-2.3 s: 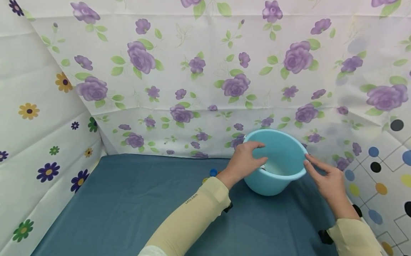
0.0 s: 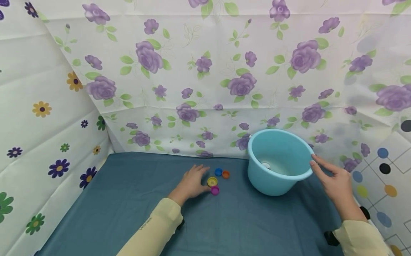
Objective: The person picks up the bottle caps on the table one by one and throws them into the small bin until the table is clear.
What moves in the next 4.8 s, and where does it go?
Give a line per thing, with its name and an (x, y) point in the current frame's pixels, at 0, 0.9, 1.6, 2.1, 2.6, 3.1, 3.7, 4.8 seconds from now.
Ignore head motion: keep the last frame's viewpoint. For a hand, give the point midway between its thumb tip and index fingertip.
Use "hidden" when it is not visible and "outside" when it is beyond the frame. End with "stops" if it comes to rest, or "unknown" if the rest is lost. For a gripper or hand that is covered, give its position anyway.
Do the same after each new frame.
yellow bottle cap: (213, 182) (212, 182) (212, 181) (210, 179) (206, 173) (204, 169) (208, 159) (235, 139)
left hand: (208, 176) (212, 181) (211, 180) (208, 179) (204, 172) (202, 167) (206, 158) (232, 138)

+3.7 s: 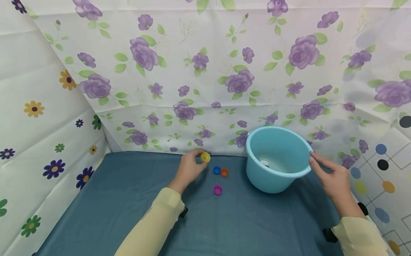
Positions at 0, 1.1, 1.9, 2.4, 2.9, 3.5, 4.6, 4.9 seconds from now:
yellow bottle cap: (205, 157) (233, 137) (260, 137) (270, 146) (271, 150) hidden (260, 160) (260, 160)
left hand: (204, 157) (230, 136) (256, 138) (267, 146) (268, 151) (266, 151) (214, 152) (213, 165)

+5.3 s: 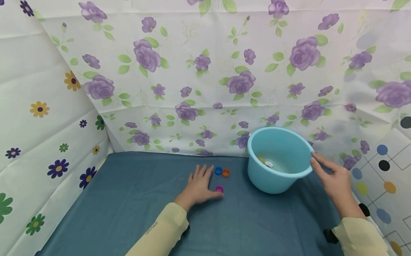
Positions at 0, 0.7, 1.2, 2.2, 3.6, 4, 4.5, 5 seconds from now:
magenta bottle cap: (220, 190) (220, 190) (219, 190) (215, 183) (212, 154) (225, 144) (249, 136) (268, 136)
left hand: (215, 177) (217, 187) (217, 190) (213, 182) (211, 155) (224, 144) (246, 137) (264, 138)

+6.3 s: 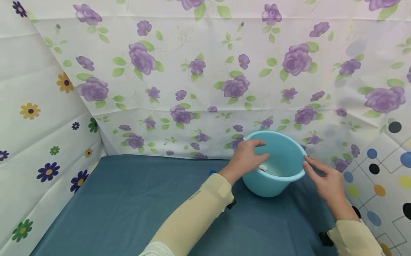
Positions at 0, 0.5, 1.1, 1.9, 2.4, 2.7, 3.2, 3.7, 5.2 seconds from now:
left hand: (265, 149) (246, 142) (216, 144) (207, 163) (209, 170) (210, 171) (212, 174) (212, 175) (207, 169)

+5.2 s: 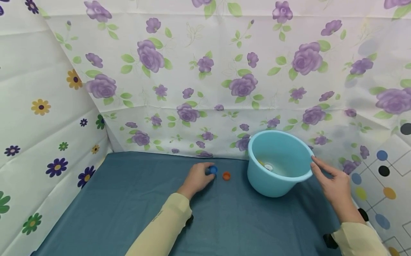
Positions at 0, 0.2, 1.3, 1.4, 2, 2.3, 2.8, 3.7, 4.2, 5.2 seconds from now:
blue bottle cap: (213, 170) (213, 168) (228, 147) (231, 146) (250, 142) (259, 143) (272, 150) hidden hidden hidden
left hand: (212, 168) (212, 166) (227, 147) (229, 146) (247, 142) (256, 143) (269, 150) (273, 155) (266, 150) (224, 153)

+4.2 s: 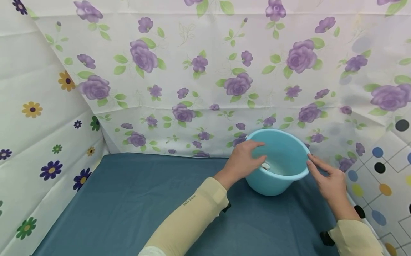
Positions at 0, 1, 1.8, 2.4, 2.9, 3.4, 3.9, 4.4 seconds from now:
orange bottle cap: (224, 176) (224, 176) (224, 176) (224, 176) (223, 175) (222, 175) (219, 177) (212, 176)
left hand: (262, 149) (221, 153) (222, 168) (222, 172) (223, 174) (223, 175) (219, 177) (212, 177)

